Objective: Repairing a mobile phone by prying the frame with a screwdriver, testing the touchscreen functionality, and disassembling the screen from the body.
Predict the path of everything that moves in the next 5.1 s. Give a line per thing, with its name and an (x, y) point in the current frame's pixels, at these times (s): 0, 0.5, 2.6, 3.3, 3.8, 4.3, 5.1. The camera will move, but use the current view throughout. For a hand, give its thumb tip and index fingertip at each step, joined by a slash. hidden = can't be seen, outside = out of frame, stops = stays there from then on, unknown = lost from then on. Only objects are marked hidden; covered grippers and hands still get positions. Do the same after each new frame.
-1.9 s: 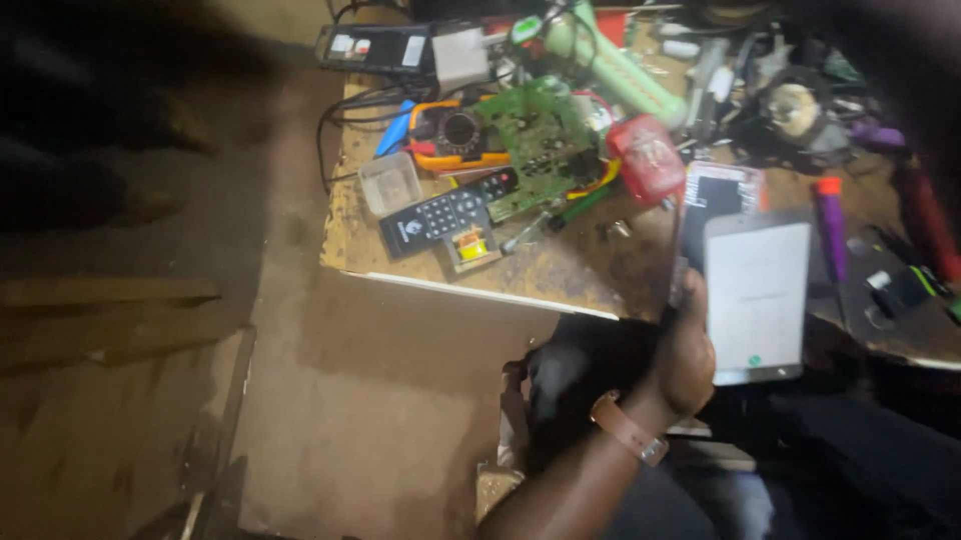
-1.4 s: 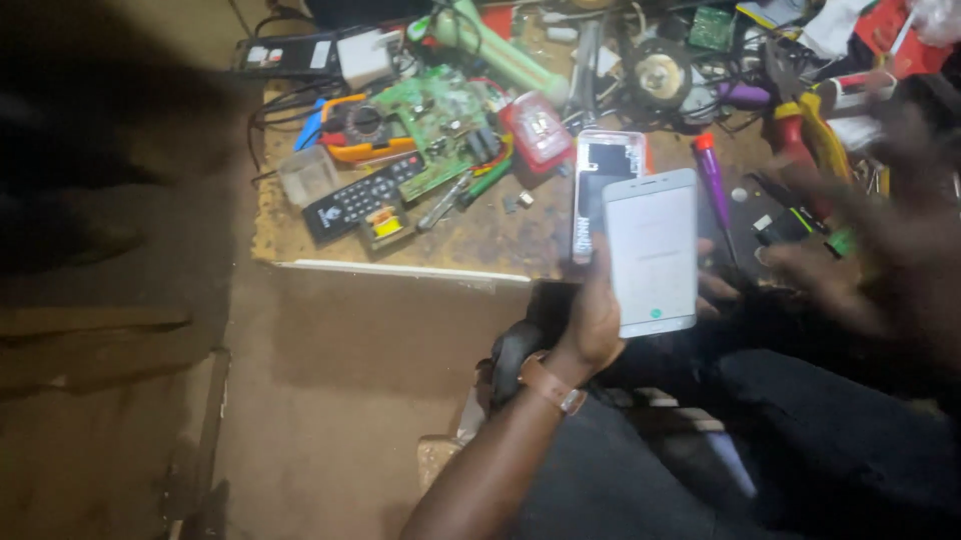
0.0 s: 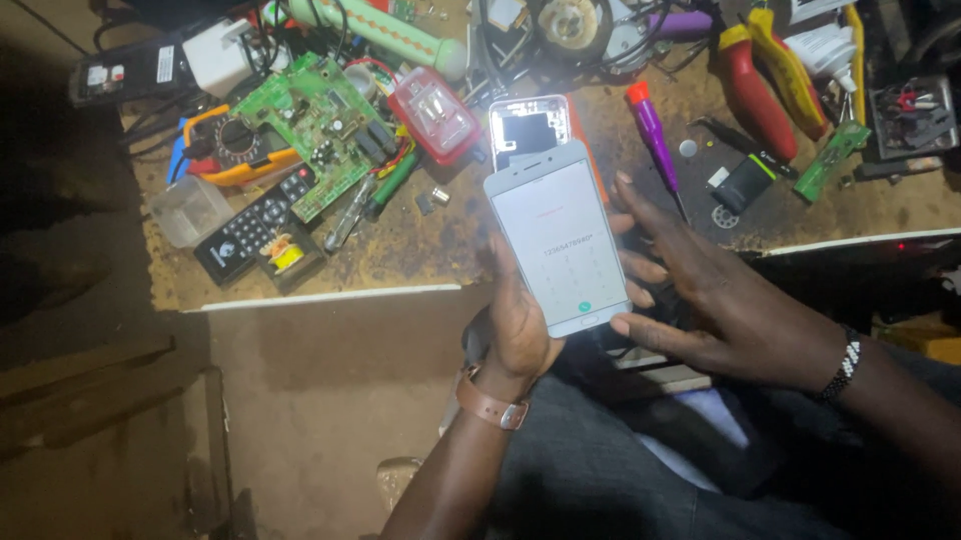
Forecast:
white smartphone: (557, 240) (556, 242) (559, 238) (555, 243) (543, 244) (527, 242) (437, 221)
left hand: (488, 237)/(619, 213) (490, 237)/(610, 202) (493, 241)/(632, 223) (489, 243)/(621, 218) (476, 246)/(618, 226) (462, 243)/(567, 207) (381, 242)/(479, 197)

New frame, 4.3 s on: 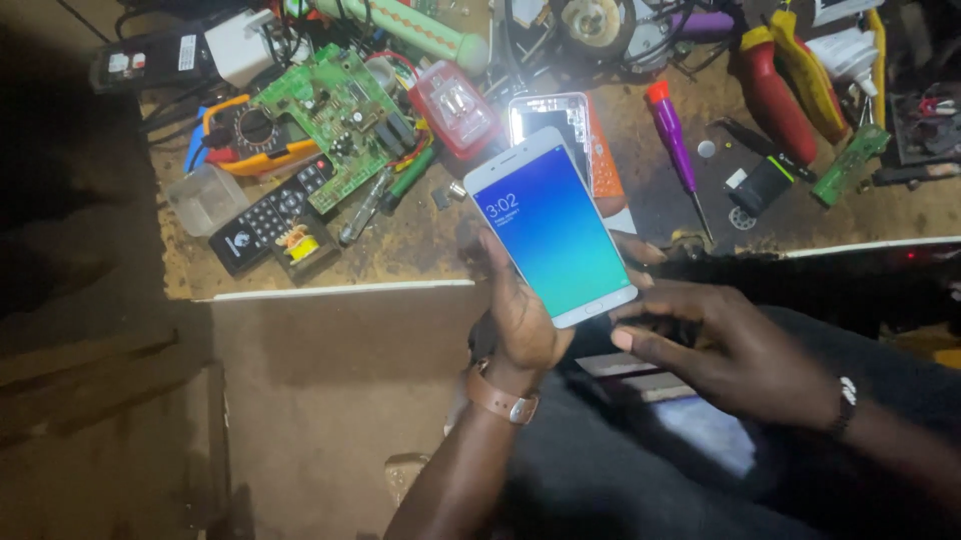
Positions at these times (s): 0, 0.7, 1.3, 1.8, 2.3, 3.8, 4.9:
white smartphone: (551, 228) (462, 205) (443, 203) (430, 202) (450, 194) (579, 261) (599, 283)
pink phone back cover: (554, 131) (554, 131) (554, 131) (554, 131) (592, 187) (611, 163) (611, 163)
orange and white packet: (605, 177) (605, 177) (605, 177) (605, 177) (546, 179) (546, 170) (546, 170)
left hand: (485, 228)/(593, 193) (406, 225)/(505, 181) (388, 229)/(472, 155) (372, 229)/(425, 149) (396, 217)/(429, 165) (610, 282)/(606, 175) (591, 320)/(689, 243)
right hand: (616, 337)/(594, 328) (686, 352)/(677, 343) unknown

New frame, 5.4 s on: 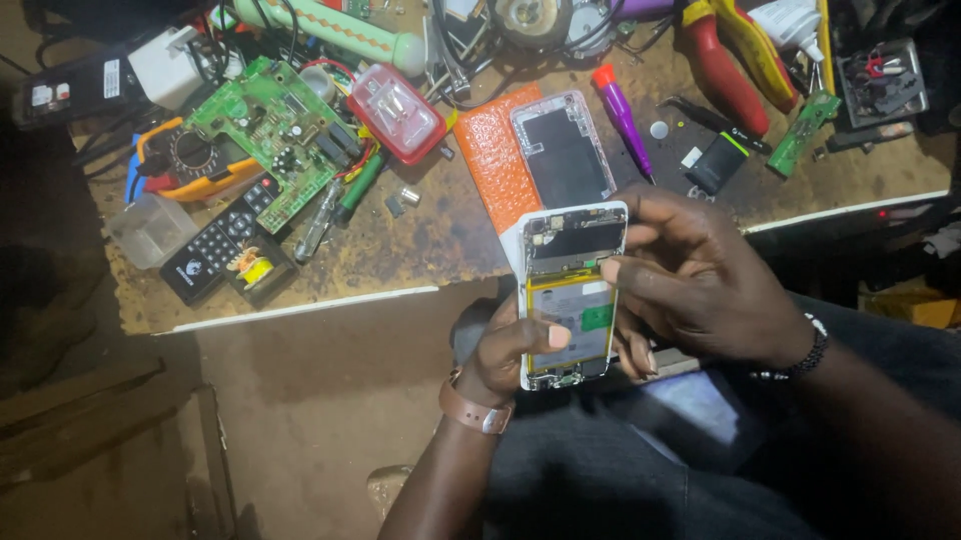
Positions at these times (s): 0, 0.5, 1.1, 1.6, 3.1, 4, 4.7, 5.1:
white smartphone: (571, 295) (570, 300) (564, 281) (581, 280) (537, 280) (526, 252) (518, 232) (497, 232)
pink phone back cover: (565, 154) (565, 154) (565, 154) (565, 154) (565, 154) (556, 186) (568, 181) (557, 200)
left hand: (568, 341)/(635, 248) (560, 336)/(644, 249) (586, 315)/(614, 226) (629, 308)/(525, 207) (586, 294)/(548, 229) (563, 276)/(464, 182) (476, 247)/(452, 175) (444, 247)/(434, 174)
right hand: (600, 271)/(604, 258) (602, 275)/(580, 249) (614, 247)/(582, 158) (610, 236)/(596, 174) (636, 205)/(637, 173) (601, 221)/(625, 185) (600, 223)/(635, 188) (607, 242)/(598, 234)

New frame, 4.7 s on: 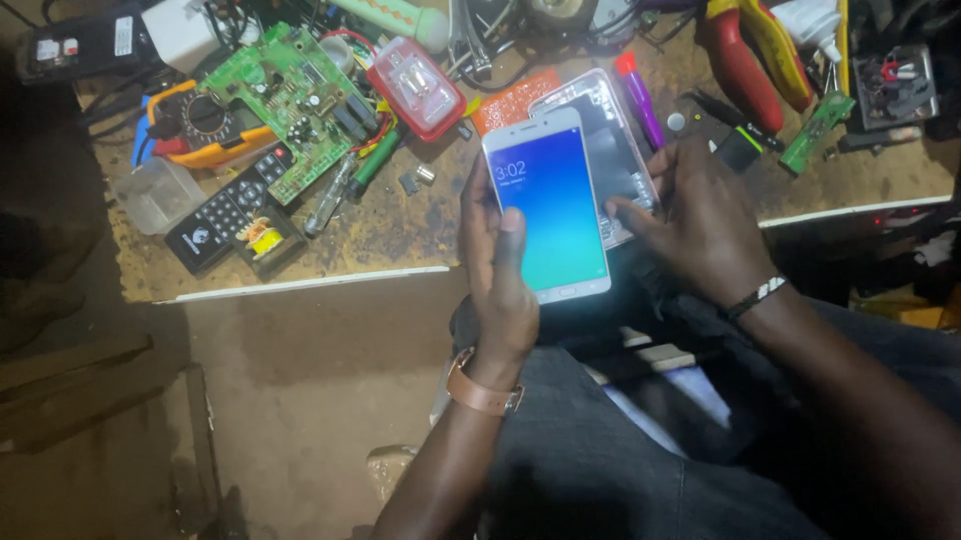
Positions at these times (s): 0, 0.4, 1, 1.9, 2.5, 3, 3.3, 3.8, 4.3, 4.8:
white smartphone: (547, 207) (527, 206) (484, 197) (490, 202) (505, 205) (512, 207) (525, 214) (493, 230) (477, 250) (471, 251)
pink phone back cover: (607, 154) (603, 165) (570, 198) (552, 205) (561, 202) (569, 202) (521, 128) (512, 201) (506, 232) (484, 241)
left hand: (508, 218)/(481, 149) (476, 215)/(464, 145) (425, 245)/(414, 167) (454, 251)/(417, 171) (466, 260)/(435, 176) (479, 232)/(436, 178) (481, 239)/(450, 183) (549, 250)/(433, 190) (494, 263)/(439, 182) (491, 264)/(435, 185)
right hand: (619, 210)/(656, 176) (631, 225)/(619, 218) (610, 241)/(571, 243) (583, 252)/(536, 227) (585, 248)/(530, 221) (588, 235)/(531, 224) (589, 231)/(534, 236) (583, 292)/(529, 259) (558, 341)/(509, 249) (547, 352)/(510, 264)

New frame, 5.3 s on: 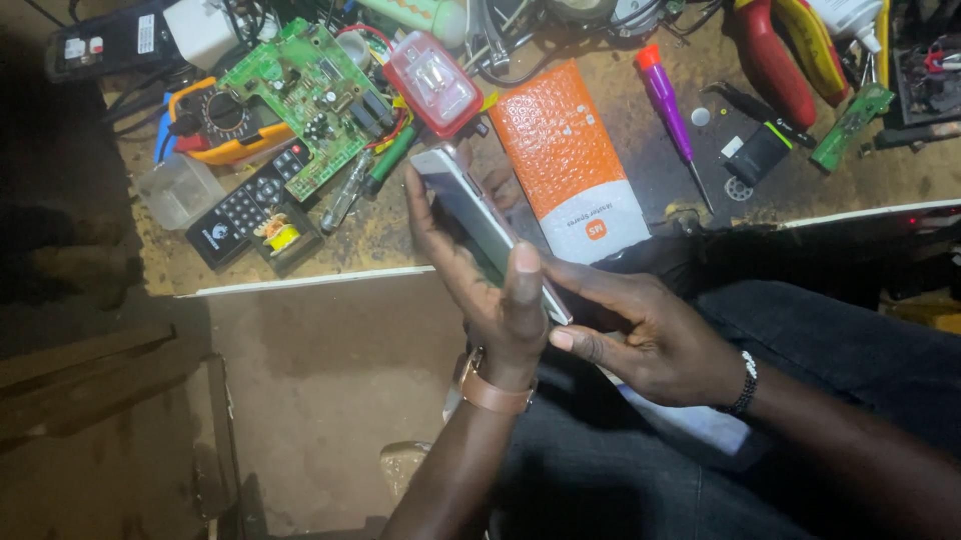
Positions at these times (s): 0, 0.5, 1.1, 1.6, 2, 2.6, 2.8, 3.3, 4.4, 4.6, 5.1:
white smartphone: (488, 233) (519, 195) (506, 202) (515, 201) (549, 185) (573, 136) (579, 127) (582, 126) (574, 123) stops
pink phone back cover: (500, 218) hidden hidden (534, 201) (505, 205) (503, 204) (500, 191) stops
left hand: (524, 246)/(406, 172) (484, 223)/(412, 156) (438, 210)/(523, 156) (455, 218)/(537, 152) (446, 216)/(514, 148) (477, 210)/(492, 162) (492, 199)/(490, 160) (489, 192)/(491, 152) (482, 191)/(478, 153) (483, 194)/(482, 158) (483, 195)/(500, 165)
right hand: (559, 341)/(531, 255) (589, 291)/(537, 226) (552, 304)/(573, 202) (560, 300)/(567, 204) (610, 253)/(580, 203) (651, 196)/(613, 172) (646, 188)/(611, 159) (654, 186)/(616, 150) (649, 189)/(607, 153) stops

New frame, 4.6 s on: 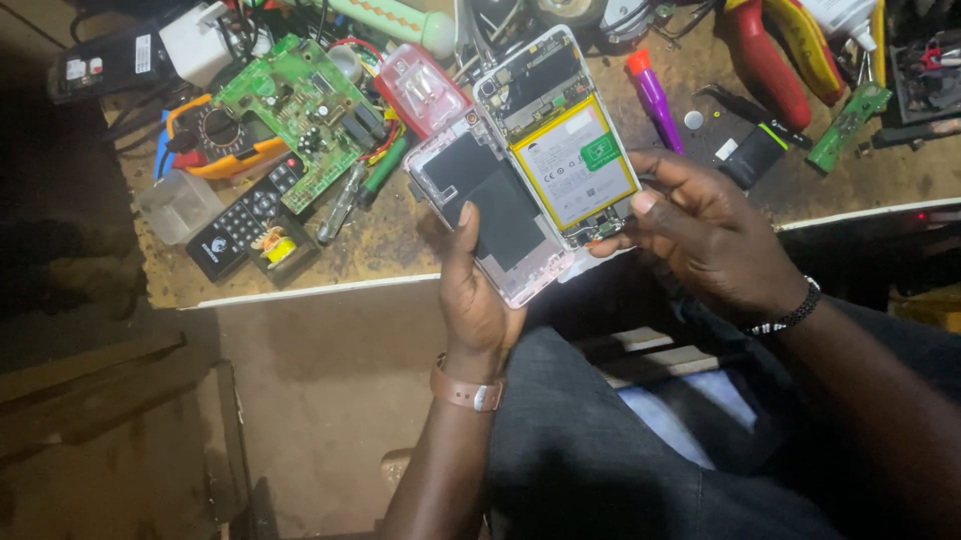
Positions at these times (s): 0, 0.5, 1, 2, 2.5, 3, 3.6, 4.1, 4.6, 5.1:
left hand: (470, 211)/(470, 175) (470, 211)/(488, 181) (467, 210)/(494, 173) (410, 226)/(458, 166) (418, 226)/(454, 166) (424, 238)/(458, 183) (414, 231)/(457, 167) stops
right hand: (631, 206)/(592, 172) (632, 206)/(595, 174) (634, 205)/(600, 173) (638, 205)/(598, 174) (642, 206)/(603, 180) (644, 209)/(606, 178) (644, 213)/(605, 182) (645, 211)/(604, 183) (646, 214)/(606, 187) (648, 212)/(605, 178)

